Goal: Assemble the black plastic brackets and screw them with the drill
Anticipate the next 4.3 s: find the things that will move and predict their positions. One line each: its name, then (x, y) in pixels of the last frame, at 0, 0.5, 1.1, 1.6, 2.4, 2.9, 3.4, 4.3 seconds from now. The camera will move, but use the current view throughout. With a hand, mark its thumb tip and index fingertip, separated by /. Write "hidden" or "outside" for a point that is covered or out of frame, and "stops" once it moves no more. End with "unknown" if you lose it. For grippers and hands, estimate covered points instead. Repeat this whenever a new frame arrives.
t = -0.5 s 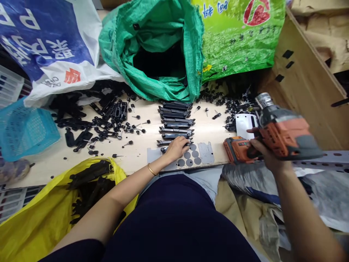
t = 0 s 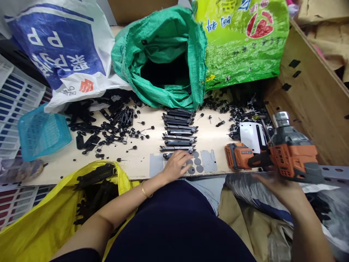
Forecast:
orange cordless drill: (275, 156) (228, 150) stops
bunch of assembled black brackets: (179, 131) (179, 132) (174, 132) (169, 126) (99, 190) (89, 229) stops
yellow woven sack: (68, 207) (68, 207) (68, 207) (68, 207) (68, 207) (86, 221) (91, 218) (70, 219)
left hand: (192, 164)/(194, 159) (177, 150)/(189, 158) (165, 142)/(170, 143) (166, 128)/(166, 127) (61, 185)/(86, 170) (104, 222)/(96, 215) outside (33, 150)/(37, 151)
right hand: (250, 169)/(257, 168) (181, 109)/(181, 109) (181, 120)/(185, 113) (174, 120)/(176, 119) (85, 181)/(89, 168) (126, 228)/(114, 215) (125, 204)/(127, 204) (150, 157)/(150, 159)

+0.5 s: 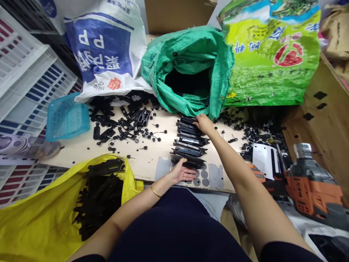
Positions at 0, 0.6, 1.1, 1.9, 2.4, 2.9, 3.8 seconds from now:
bunch of assembled black brackets: (190, 142) (184, 141) (182, 134) (108, 185) (88, 221) stops
yellow woven sack: (74, 204) (74, 204) (74, 204) (74, 204) (86, 213) (91, 211) (78, 208)
left hand: (185, 159)/(196, 169) (175, 149)/(179, 151) (179, 136)/(179, 135) (79, 174)/(101, 163) (104, 217)/(96, 208) (42, 250)/(41, 256) (59, 135)/(61, 136)
right hand: (195, 120)/(195, 119) (193, 131)/(198, 124) (188, 130)/(189, 129) (101, 174)/(104, 162) (124, 229)/(114, 212) (126, 203)/(128, 204) (159, 162)/(159, 163)

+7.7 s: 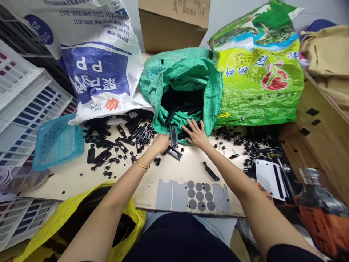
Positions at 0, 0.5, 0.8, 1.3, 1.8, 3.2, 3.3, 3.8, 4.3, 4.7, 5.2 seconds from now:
black plastic channel bracket: (173, 153) (172, 153) (173, 156) (184, 168) (181, 163) (198, 183) (197, 183) (197, 184) (205, 181) (206, 193) (191, 185)
black plastic channel bracket: hidden (195, 134) (197, 151) (197, 151) (203, 152) stops
short black plastic link: hidden hidden hidden hidden hidden hidden (147, 132) (183, 180) (181, 181) stops
short black slotted link: (210, 171) (210, 171) (210, 171) (202, 159) (204, 161) (225, 171) stops
left hand: (170, 141)/(169, 140) (165, 149)/(169, 142) (168, 151)/(173, 150) (177, 159)/(183, 158) (167, 160)/(173, 159) (148, 137)/(147, 136) (148, 138)/(147, 139) (186, 184)/(182, 177) (185, 184)/(183, 178) (185, 184)/(183, 178) (184, 184)/(184, 181)
right hand: (188, 135)/(184, 124) (200, 140)/(191, 134) (207, 156)/(206, 150) (202, 161)/(204, 156) (204, 154)/(204, 149) (197, 188)/(204, 183) (197, 188)/(202, 183) (195, 190)/(202, 186) (202, 183)/(202, 177) (208, 202)/(213, 189) (192, 191)/(193, 183)

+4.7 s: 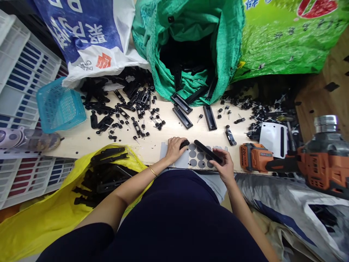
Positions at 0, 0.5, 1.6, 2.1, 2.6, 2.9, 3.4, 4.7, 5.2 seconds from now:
black plastic channel bracket: (209, 152) (195, 147) (194, 149) (193, 150) (194, 148) (194, 148) (194, 148) (187, 144) (188, 138)
black plastic channel bracket: (210, 117) (210, 117) (210, 117) (210, 117) (210, 117) (210, 117) (210, 117) (210, 117) (192, 111)
short black slotted link: (231, 135) (231, 135) (231, 135) (231, 135) (231, 135) (231, 135) (231, 135) (226, 143) (223, 135)
right hand: (210, 159)/(216, 150) (195, 151)/(197, 145) (193, 152)/(194, 136) (193, 151)/(196, 135) (193, 151)/(195, 135) (193, 151)/(194, 135) (193, 151)/(194, 135) (221, 142)/(223, 138) (203, 111)/(199, 104)

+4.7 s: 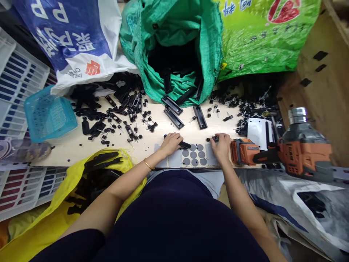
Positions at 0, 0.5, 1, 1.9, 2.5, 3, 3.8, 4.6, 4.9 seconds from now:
black plastic channel bracket: (180, 143) (181, 137) (182, 138) (176, 137) (189, 143) (189, 146) (189, 145) (185, 144) (183, 141)
black plastic channel bracket: (200, 116) (182, 111) stops
short black slotted link: (215, 139) (209, 130) (199, 117) stops
long black forked arm: hidden hidden hidden (200, 143) (210, 124) (212, 126) (212, 127) (211, 138) (206, 134)
left hand: (182, 145)/(181, 142) (183, 140)/(183, 136) (183, 139)/(184, 135) (179, 138)/(178, 135) (191, 150)/(190, 144) (190, 154)/(188, 148) (186, 153)/(185, 147) (181, 144)/(184, 143) (182, 144)/(186, 138)
right hand: (211, 139)/(213, 135) (193, 111)/(188, 104) (227, 86)/(230, 86) (194, 145)/(198, 150) (202, 127)/(199, 138) (201, 128)/(199, 140) (197, 127)/(194, 137) (197, 139)/(193, 145) (191, 146)/(191, 139)

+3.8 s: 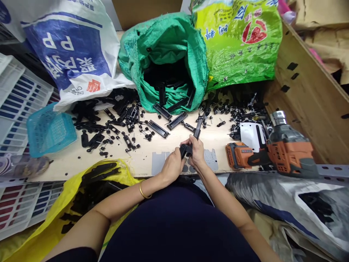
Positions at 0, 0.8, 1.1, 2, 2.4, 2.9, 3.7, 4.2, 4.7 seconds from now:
black plastic channel bracket: (184, 151) (181, 150) (179, 147) stops
short black plastic link: hidden (168, 164) (168, 163) (170, 160) (169, 155) (169, 155) (169, 154) (168, 154) (170, 158)
short black slotted link: (189, 127) (189, 127) (189, 127) (174, 126) (170, 128) stops
long black forked arm: (197, 132) (201, 142) (197, 139) (195, 144) (195, 144) (195, 144) (199, 145) (201, 150) (201, 149)
left hand: (182, 159)/(181, 153) (177, 151)/(180, 150) (178, 151)/(181, 145) (182, 149)/(186, 141) (147, 141)/(151, 139) (161, 140)/(160, 139) (165, 143)/(166, 141) (164, 145)/(166, 143) (172, 151)/(172, 144)
right hand: (190, 133)/(188, 143) (191, 145)/(189, 151) (186, 152)/(186, 145) (185, 128)/(186, 125) (207, 127)/(206, 123) (194, 144)/(192, 143) (191, 145)/(190, 146) (188, 148)/(187, 140) (191, 153)/(186, 143)

